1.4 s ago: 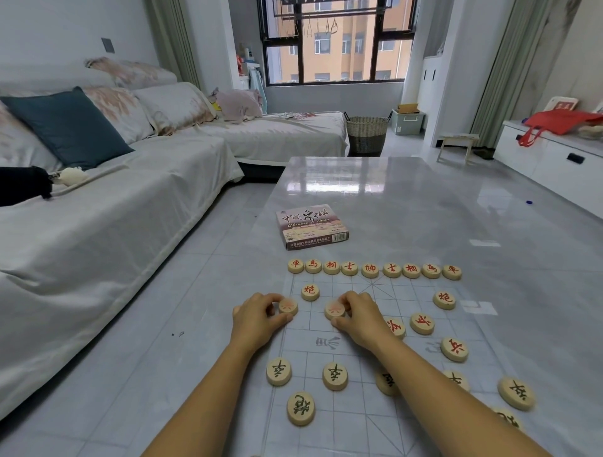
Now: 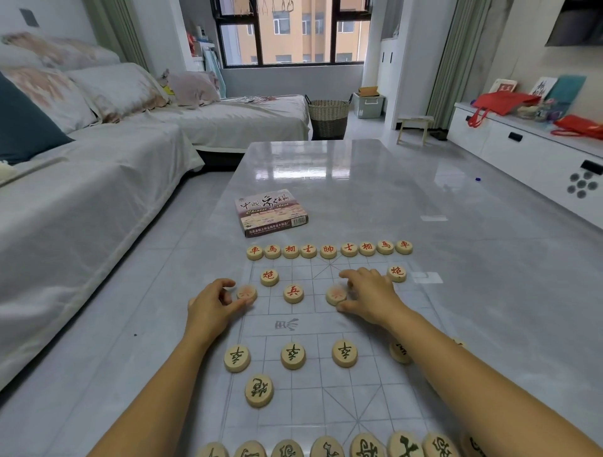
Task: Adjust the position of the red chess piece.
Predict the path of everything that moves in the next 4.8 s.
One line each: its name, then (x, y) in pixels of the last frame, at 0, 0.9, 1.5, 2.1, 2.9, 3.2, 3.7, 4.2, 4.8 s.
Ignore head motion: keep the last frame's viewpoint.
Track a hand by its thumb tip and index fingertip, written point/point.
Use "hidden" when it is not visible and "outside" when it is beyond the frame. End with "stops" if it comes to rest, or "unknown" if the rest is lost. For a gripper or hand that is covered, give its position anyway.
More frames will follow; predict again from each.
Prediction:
round wooden red soldier chess piece: (403, 318) (403, 318) (403, 318) (403, 318) hidden hidden (403, 317) (440, 290) (425, 288)
right hand: (335, 300)/(338, 268) (329, 285)/(345, 271) (362, 300)/(372, 281) (376, 289)/(388, 284) (370, 285)/(386, 282) (373, 283)/(390, 277) (392, 322)/(395, 304) (430, 289)/(442, 282) (415, 287)/(427, 279)

